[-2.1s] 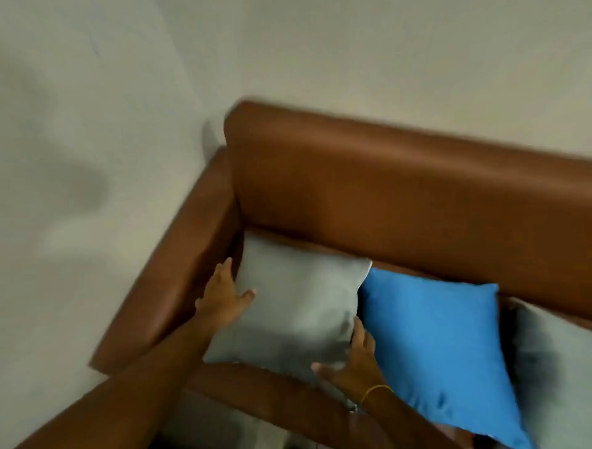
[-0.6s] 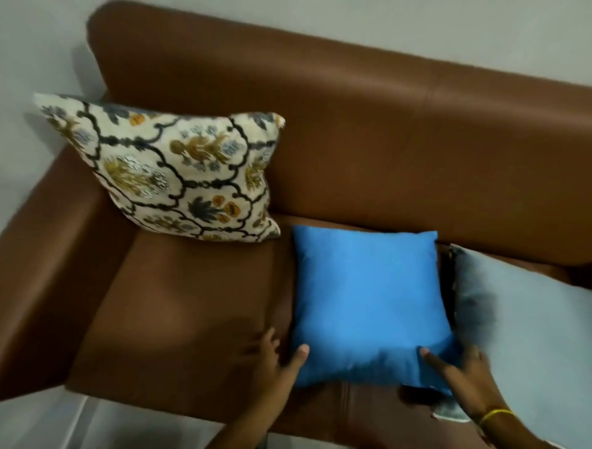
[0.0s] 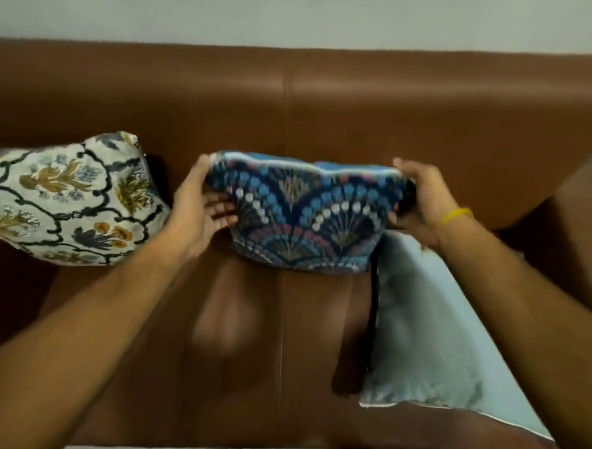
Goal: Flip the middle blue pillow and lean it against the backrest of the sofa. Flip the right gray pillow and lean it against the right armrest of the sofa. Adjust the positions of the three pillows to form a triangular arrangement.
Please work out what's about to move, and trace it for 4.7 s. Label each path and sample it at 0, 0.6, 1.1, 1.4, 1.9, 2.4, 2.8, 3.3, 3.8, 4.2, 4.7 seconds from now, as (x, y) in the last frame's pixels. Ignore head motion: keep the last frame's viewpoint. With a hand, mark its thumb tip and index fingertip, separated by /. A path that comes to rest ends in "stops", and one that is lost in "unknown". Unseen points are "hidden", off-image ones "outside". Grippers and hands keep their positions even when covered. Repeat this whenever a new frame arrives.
blue fan-patterned pillow: (305, 215) (300, 205) (300, 205) (300, 205) (300, 205) (300, 205) (300, 205) (300, 205) (270, 179) (271, 180) (241, 196)
cream floral pillow with gray back: (435, 333) (435, 333) (536, 276) (486, 203) (471, 203) (477, 184) (457, 186) (494, 207) stops
left hand: (207, 159)/(225, 170) (331, 298)/(310, 300) (474, 242)/(460, 236) (424, 176)/(425, 188) (465, 266)/(452, 255) (509, 236)/(447, 207) (451, 258)/(397, 215) (315, 298)/(314, 297) (274, 255)/(255, 236) (268, 243)/(232, 227) (180, 320)/(159, 303)
right hand: (390, 164)/(384, 181) (505, 301)/(519, 306) outside outside (564, 199)/(567, 181) outside outside (423, 239)/(443, 168) (317, 200)/(330, 150) (322, 203)/(339, 160) (224, 237)/(242, 146)

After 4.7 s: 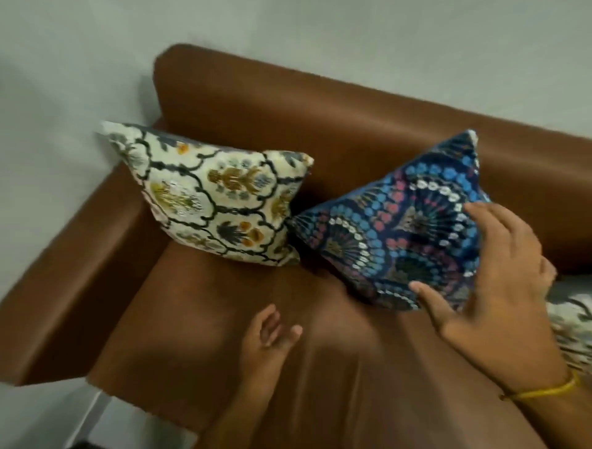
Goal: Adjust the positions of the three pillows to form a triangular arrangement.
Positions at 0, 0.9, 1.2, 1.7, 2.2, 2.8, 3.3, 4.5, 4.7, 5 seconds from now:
cream floral pillow with gray back: (218, 196) (220, 144) (203, 169) (189, 167) (189, 161) (212, 181) stops
blue fan-patterned pillow: (407, 231) (407, 231) (407, 231) (407, 231) (407, 231) (407, 231) (398, 234) (397, 229) (391, 237) (391, 237)
cream floral pillow with gray back: (572, 324) (572, 324) (572, 324) (572, 324) (572, 324) (572, 324) (572, 324) (572, 324) (572, 324) outside
left hand: (300, 336)/(279, 312) (189, 174)/(170, 183) (180, 195)/(183, 203) (234, 217)/(181, 193) (228, 215)/(175, 176) (246, 255)/(219, 211) (375, 272)/(359, 268) (384, 286)/(364, 272) (397, 342)/(379, 329) outside/(531, 317)
right hand: (412, 286)/(465, 211) (243, 173)/(271, 134) (230, 198)/(252, 152) (210, 199)/(228, 130) (213, 187)/(224, 119) (289, 216)/(319, 151) (420, 267)/(459, 205) (448, 264)/(483, 210) outside outside

